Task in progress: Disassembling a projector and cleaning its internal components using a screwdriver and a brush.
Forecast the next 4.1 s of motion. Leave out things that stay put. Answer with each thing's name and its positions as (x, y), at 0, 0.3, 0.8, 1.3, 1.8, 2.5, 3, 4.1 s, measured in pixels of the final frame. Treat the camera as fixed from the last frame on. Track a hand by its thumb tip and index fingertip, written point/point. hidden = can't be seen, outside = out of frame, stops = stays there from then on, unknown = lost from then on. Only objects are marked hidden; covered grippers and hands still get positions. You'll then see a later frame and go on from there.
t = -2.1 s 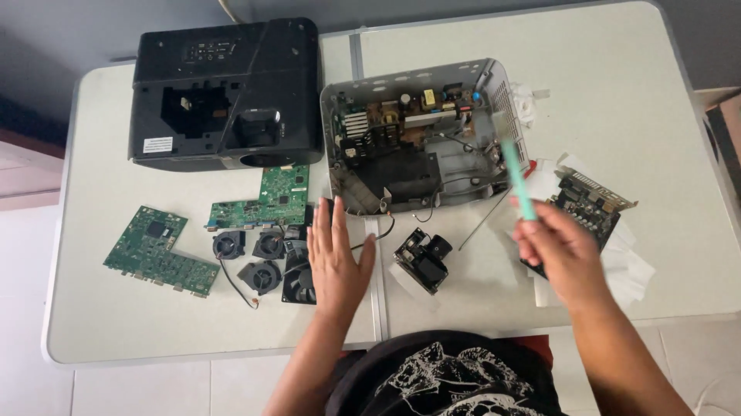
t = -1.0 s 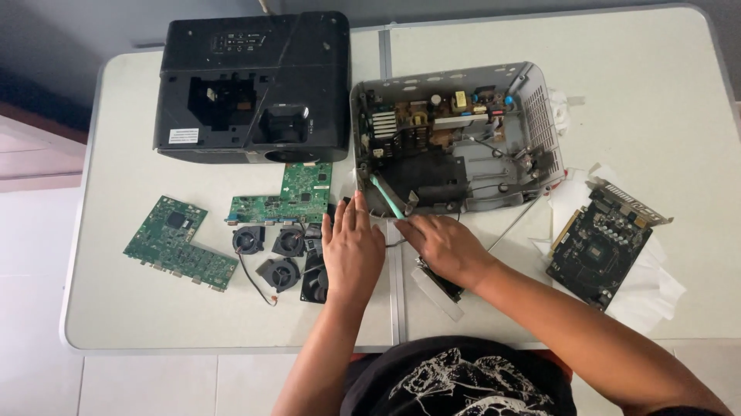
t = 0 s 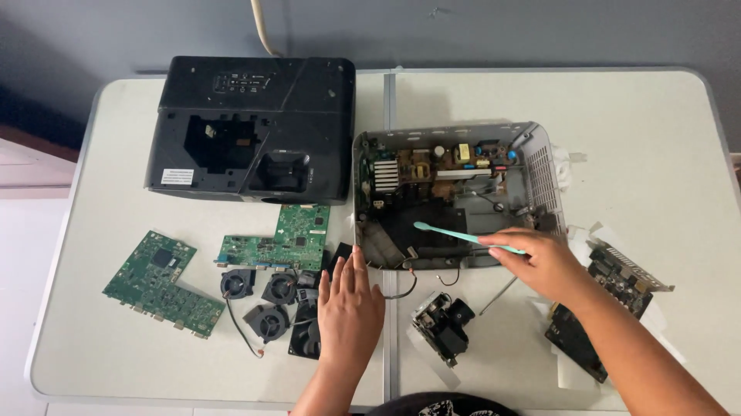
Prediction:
mint green toothbrush: (469, 237) (470, 226) (459, 234) (467, 241) (486, 235) (480, 230) (503, 230) (482, 238)
left hand: (375, 288)/(356, 250) (376, 287)/(355, 249) (375, 288)/(356, 253) (377, 271)/(361, 238) (396, 283)/(377, 252) (400, 281)/(384, 253) stops
right hand: (494, 254)/(480, 241) (500, 245)/(481, 226) (493, 254)/(472, 237) (499, 265)/(482, 246) (517, 256)/(499, 239) (511, 252)/(492, 234) (537, 255)/(518, 238) (513, 262)/(496, 242)

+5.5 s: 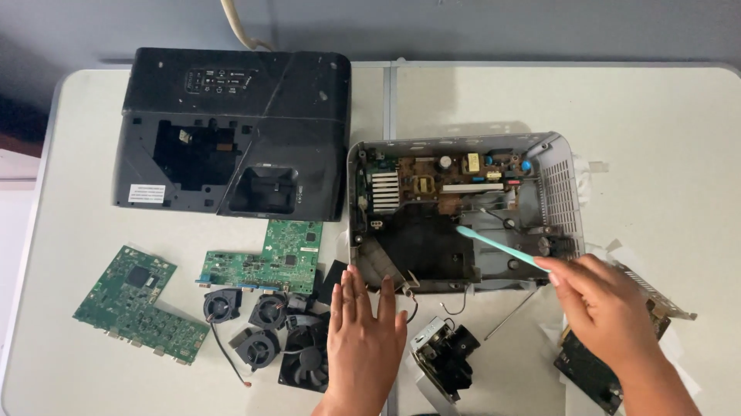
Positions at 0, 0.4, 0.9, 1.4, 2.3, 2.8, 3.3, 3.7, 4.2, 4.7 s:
mint green toothbrush: (518, 253) (513, 257) (497, 260) (475, 261) (499, 275) (506, 265) (502, 251) (516, 248) (520, 252) (545, 239)
black plastic shield sheet: (426, 244) (426, 244) (426, 244) (426, 244) (426, 244) (426, 244) (426, 244) (424, 243) (424, 244) (466, 288)
left hand: (403, 313)/(385, 279) (404, 313)/(386, 279) (401, 311)/(385, 281) (400, 310)/(384, 282) (399, 310)/(384, 282) (417, 310)/(403, 270) (431, 307)/(423, 276) (427, 286)/(428, 282) (413, 283)/(423, 278) (444, 385)/(454, 370)
right hand: (560, 279)/(539, 259) (556, 285)/(534, 263) (535, 291)/(517, 270) (504, 286)/(487, 266) (531, 303)/(516, 280) (547, 295)/(529, 271) (548, 284)/(531, 260) (564, 286)/(547, 262) (563, 286)/(547, 264) (595, 293)/(577, 269)

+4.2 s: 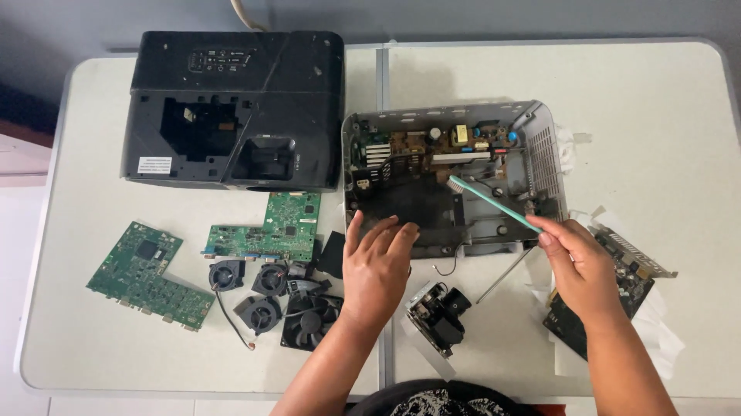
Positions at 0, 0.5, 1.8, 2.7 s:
mint green toothbrush: (505, 209) (526, 192) (600, 306) (614, 257)
black plastic shield sheet: (417, 208) (454, 240) (562, 325) (532, 320)
left hand: (404, 235)/(413, 230) (430, 312)/(440, 301) outside/(544, 358) (519, 402)/(506, 320)
right hand: (545, 237)/(531, 219) (573, 238)/(557, 219) (618, 352)/(617, 344) (660, 306)/(652, 289)

